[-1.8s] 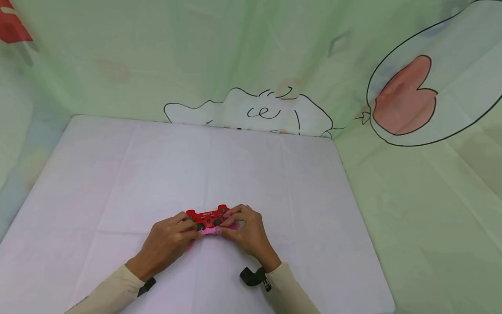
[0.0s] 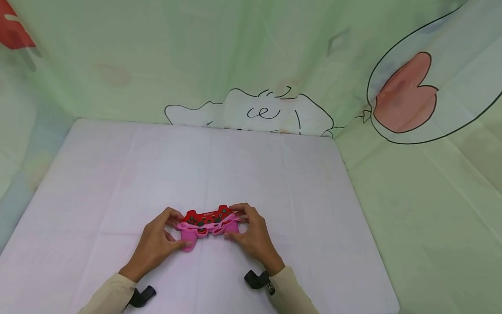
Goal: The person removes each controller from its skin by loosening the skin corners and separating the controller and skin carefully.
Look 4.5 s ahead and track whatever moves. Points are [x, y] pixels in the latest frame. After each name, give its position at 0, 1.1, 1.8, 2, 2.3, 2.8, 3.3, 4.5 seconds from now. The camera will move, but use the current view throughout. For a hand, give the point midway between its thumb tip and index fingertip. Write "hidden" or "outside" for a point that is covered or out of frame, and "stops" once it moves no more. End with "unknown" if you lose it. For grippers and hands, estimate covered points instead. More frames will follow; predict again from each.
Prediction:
red game controller: [209, 220] [209, 219] [208, 218] [208, 215] [210, 213] [215, 209] stops
pink silicone controller skin: [209, 229] [210, 229] [210, 229] [210, 225] [211, 222] [216, 218] stops
left hand: [200, 230] [200, 234] [199, 235] [198, 231] [197, 228] [200, 220] [201, 219] [201, 226]
right hand: [238, 222] [243, 226] [242, 227] [243, 226] [245, 222] [250, 222] stops

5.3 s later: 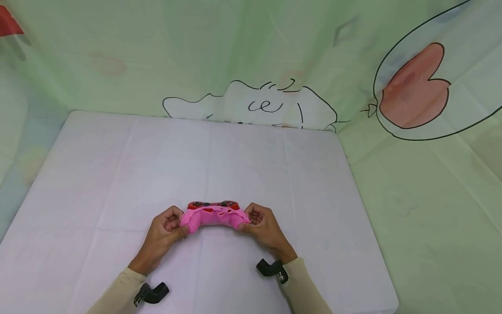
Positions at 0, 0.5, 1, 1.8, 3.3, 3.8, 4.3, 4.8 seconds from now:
red game controller: [213, 206] [214, 203] [215, 201] [215, 197] stops
left hand: [201, 224] [201, 222] [202, 218] [203, 218] [208, 220] [207, 220] [208, 220] [212, 205]
right hand: [252, 222] [252, 220] [252, 218] [249, 219] [242, 228] [242, 227] [244, 224] [241, 208]

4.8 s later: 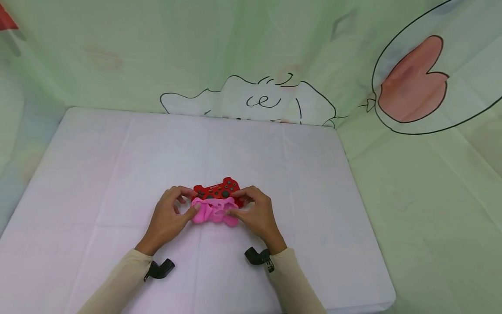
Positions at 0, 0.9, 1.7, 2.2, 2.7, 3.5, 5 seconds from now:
pink silicone controller skin: [215, 211] [213, 215] [212, 217] [214, 214] [216, 219] [215, 218] [215, 221]
left hand: [210, 200] [216, 204] [217, 201] [219, 201] [221, 203] stops
right hand: [239, 204] [225, 206] [224, 204] [227, 199] [223, 204] stops

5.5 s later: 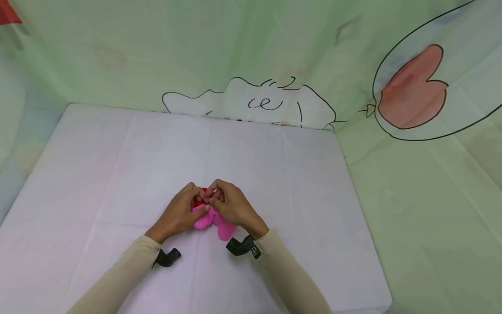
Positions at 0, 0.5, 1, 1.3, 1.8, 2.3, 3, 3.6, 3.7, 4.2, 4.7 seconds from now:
pink silicone controller skin: [214, 220] [212, 219] [209, 222] [210, 225] [211, 231] [212, 230] [212, 230] [205, 232] stops
left hand: [220, 205] [217, 203] [212, 214] [213, 216] [207, 224] [211, 220] [200, 222] [191, 235] [191, 234] [190, 235] [188, 246]
right hand: [220, 198] [216, 199] [220, 209] [229, 216] [240, 220] [242, 217] [235, 215] [202, 224] [201, 224] [204, 219] [203, 214]

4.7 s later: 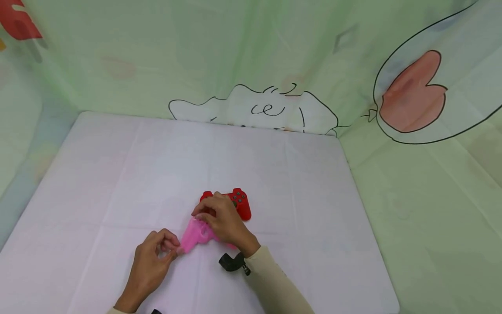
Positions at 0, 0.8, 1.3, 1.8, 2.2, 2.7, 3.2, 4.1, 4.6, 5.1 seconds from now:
pink silicone controller skin: [206, 232] [215, 230] [219, 231] [219, 233] [214, 231] [209, 233] [209, 233] [206, 232] [197, 221] [182, 201]
left hand: [192, 247] [224, 217] [241, 221] [241, 216] [227, 213] [195, 230] [199, 233] [195, 232] [185, 221] [169, 202]
right hand: [207, 215] [254, 224] [246, 241] [247, 243] [250, 240] [244, 234] [242, 236] [239, 236] [232, 225] [217, 207]

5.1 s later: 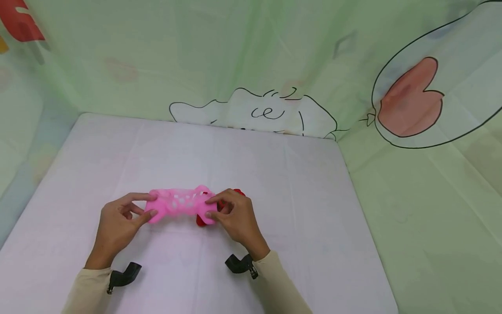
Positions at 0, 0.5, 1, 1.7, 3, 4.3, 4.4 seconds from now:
pink silicone controller skin: [182, 203] [168, 182] [159, 168] [152, 157] stops
left hand: [169, 204] [157, 183] [148, 170] [144, 157] [144, 154] [220, 203] [221, 204]
right hand: [218, 209] [205, 188] [193, 172] [185, 161] [188, 162] [239, 197] [239, 199]

